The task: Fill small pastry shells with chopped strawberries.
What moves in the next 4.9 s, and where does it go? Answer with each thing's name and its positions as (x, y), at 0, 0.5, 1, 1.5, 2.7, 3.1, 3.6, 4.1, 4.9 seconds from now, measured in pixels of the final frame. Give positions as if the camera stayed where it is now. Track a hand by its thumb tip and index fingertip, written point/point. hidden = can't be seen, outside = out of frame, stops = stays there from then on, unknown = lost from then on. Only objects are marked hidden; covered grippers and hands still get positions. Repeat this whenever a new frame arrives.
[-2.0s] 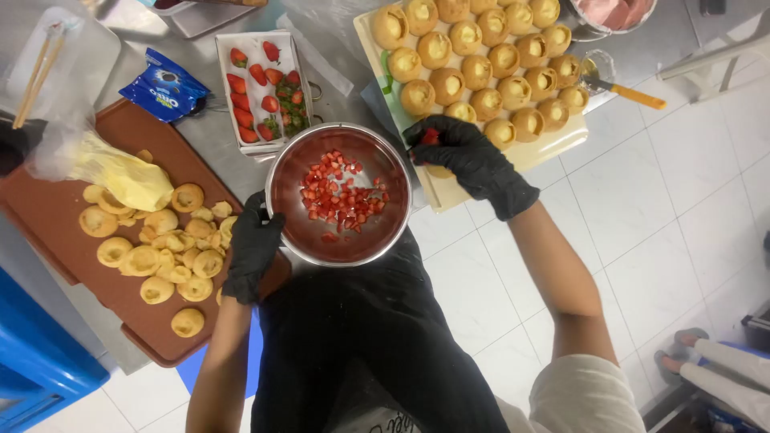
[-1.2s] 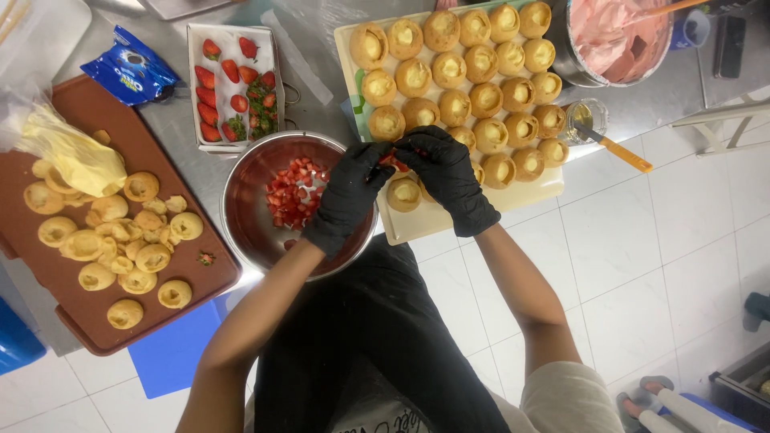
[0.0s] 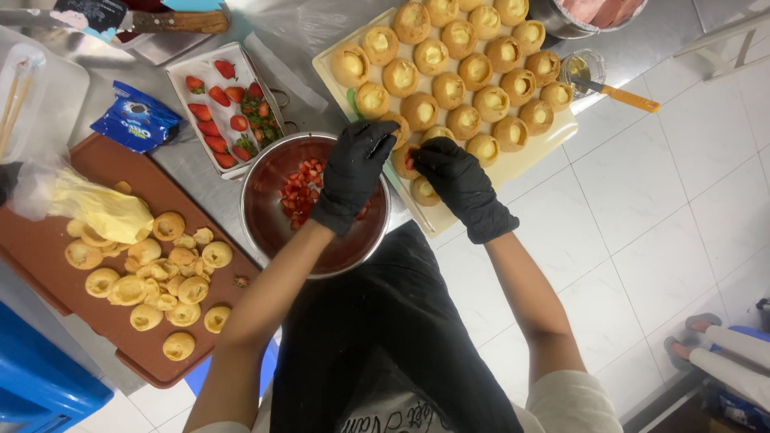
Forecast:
cream board of pastry shells: (448, 96) (448, 96) (448, 96) (448, 96) (496, 75) stops
handful of chopped strawberries: (410, 161) (428, 147) (446, 133) (465, 118) (479, 122) stops
handful of chopped strawberries: hidden hidden hidden hidden hidden hidden hidden (407, 148) (417, 126)
left hand: (391, 142)/(393, 126) (405, 128)/(403, 116) (414, 136)/(409, 116) (438, 141)/(428, 118) (449, 148)/(439, 132) (394, 164)/(383, 155) (348, 201)/(350, 192) (413, 146)/(416, 124) (425, 130)/(423, 115)
right hand: (420, 171)/(414, 157) (420, 118)/(413, 108) (462, 134)/(432, 118) (456, 125)/(445, 109) (460, 141)/(452, 129) (454, 146)/(455, 121) (506, 116)/(494, 100) (442, 155)/(432, 121) (435, 135)/(429, 111)

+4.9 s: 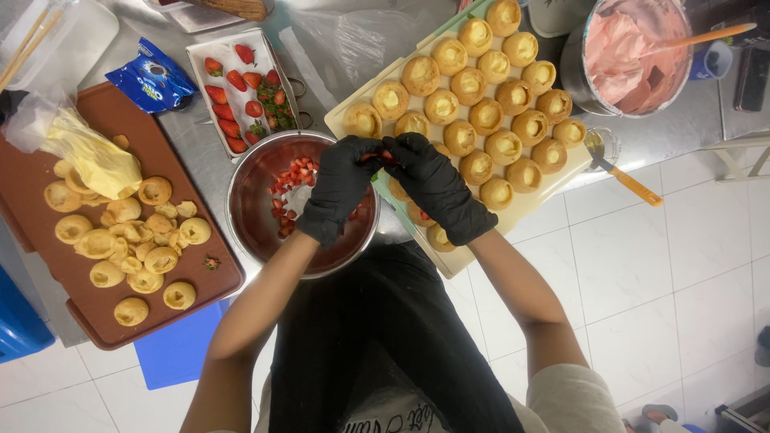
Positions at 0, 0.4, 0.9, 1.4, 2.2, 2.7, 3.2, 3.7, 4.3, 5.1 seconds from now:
handful of chopped strawberries: (375, 156) (359, 157) (361, 166) (323, 142) (367, 119) (366, 107) (345, 126) stops
left hand: (381, 162)/(383, 148) (373, 163)/(374, 148) (377, 173)/(376, 157) (344, 143)/(349, 128) (354, 134)/(367, 96) (358, 135)/(350, 61) (352, 138)/(340, 58) (310, 200)/(307, 170) (327, 213)/(336, 196) (295, 184)/(309, 178)
right hand: (388, 170)/(387, 146) (388, 172)/(385, 153) (386, 169)/(384, 155) (388, 169)/(381, 161) (378, 130)/(368, 112) (362, 131)/(359, 87) (378, 107)/(369, 89) (374, 115)/(366, 94) (448, 117)/(442, 90) (320, 213)/(303, 178)

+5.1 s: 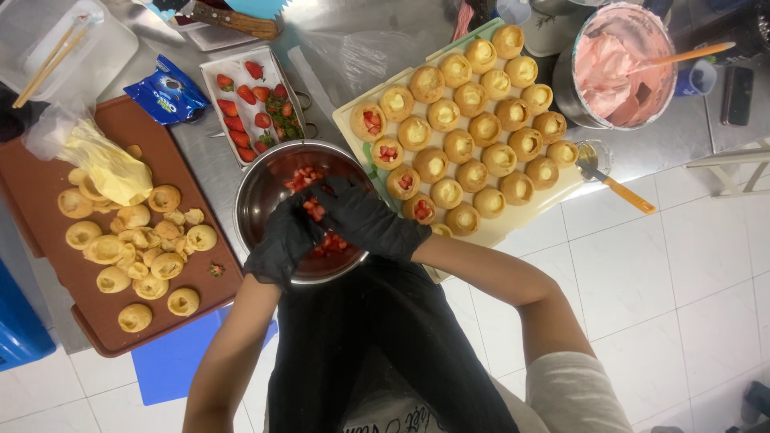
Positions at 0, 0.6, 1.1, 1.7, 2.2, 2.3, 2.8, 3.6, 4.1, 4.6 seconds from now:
handful of chopped strawberries: (314, 209) (321, 208) (323, 211) (327, 213) (337, 210) (336, 213) (332, 216) (329, 220) (336, 222) (382, 183)
left hand: (304, 193)/(318, 188) (313, 193)/(326, 184) (315, 197)/(330, 188) (320, 198)/(330, 187) (325, 199)/(342, 186) (323, 200)/(338, 191) (324, 195)/(347, 183) (320, 198)/(342, 185) (328, 199)/(348, 186) (380, 166)/(398, 161)
right hand: (330, 220)/(315, 185) (348, 169)/(346, 151) (374, 132)/(370, 113) (408, 112)/(392, 91) (355, 189)/(345, 153) (351, 226)/(332, 191) (384, 144)/(379, 124) (398, 117)/(391, 105) (399, 135)/(385, 128) (392, 192)/(384, 165)

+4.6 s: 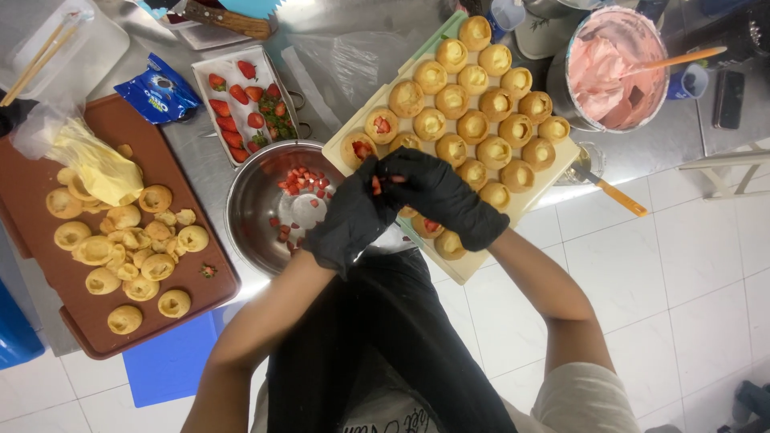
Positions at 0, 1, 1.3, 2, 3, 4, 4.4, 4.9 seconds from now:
handful of chopped strawberries: (377, 184) (374, 163) (373, 162) (408, 148) (416, 145) stops
handful of chopped strawberries: hidden hidden hidden hidden hidden (323, 213) (324, 216) (336, 224)
left hand: (374, 167)/(392, 162) (364, 155)/(374, 134) (356, 148)/(368, 136) (369, 145)/(385, 133) (338, 226)/(338, 196) (309, 198)/(319, 196) (313, 207)/(322, 196) (333, 206)/(343, 198)
right hand: (387, 193)/(378, 166) (409, 169)/(389, 139) (408, 154)/(402, 122) (415, 154)/(404, 132) (443, 138)/(440, 116) (325, 230)/(322, 189) (332, 224)/(329, 194) (435, 189)/(437, 168)

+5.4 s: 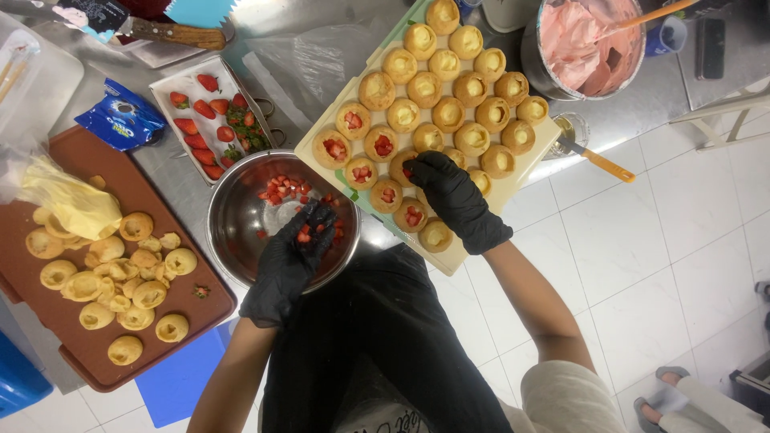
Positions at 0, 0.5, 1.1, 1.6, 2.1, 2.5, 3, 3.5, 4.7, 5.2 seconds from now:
handful of chopped strawberries: (308, 233) (306, 234) (305, 234) (309, 234) (383, 204) (413, 169) (418, 168) (416, 169) (410, 168) (410, 168)
left hand: (303, 214)/(314, 204) (298, 215)/(312, 204) (299, 216)/(308, 205) (302, 218)/(313, 205) (355, 180)/(386, 175) (378, 166)/(393, 153) (408, 167)/(402, 159) (403, 161)/(402, 148) (339, 244)/(346, 233) (345, 247)/(338, 252)
right hand: (421, 184)/(408, 166) (408, 176)/(405, 162) (415, 176)/(406, 160) (413, 183)/(405, 166) (389, 222)/(381, 185) (414, 182)/(412, 161) (421, 179)/(419, 160) (415, 179)/(409, 164) (482, 177)/(481, 161) (441, 193)/(434, 178)

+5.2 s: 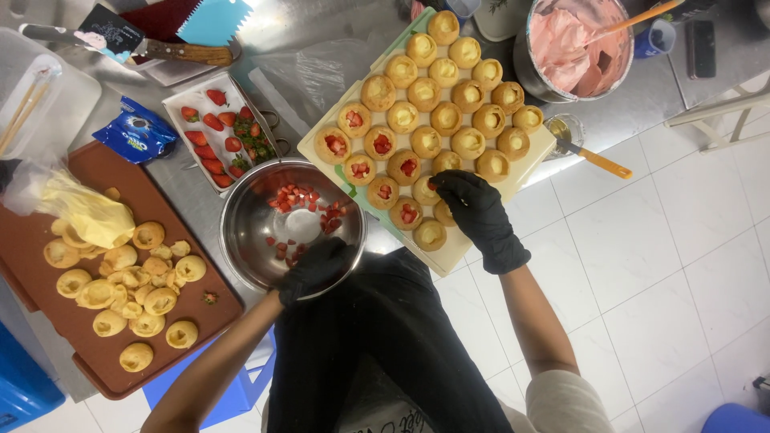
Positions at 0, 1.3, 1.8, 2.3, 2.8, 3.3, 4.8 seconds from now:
left hand: (350, 252)/(344, 258) (333, 243)/(337, 224) (323, 234)/(337, 231) (322, 233)/(335, 229) (320, 234)/(334, 231) (318, 234)/(334, 231) (327, 240)/(342, 231)
right hand: (440, 196)/(433, 181) (329, 248)/(330, 225) (427, 210)/(425, 190) (433, 212)/(420, 193) (438, 215)/(439, 190) (432, 209)/(431, 188) (431, 203)/(422, 189)

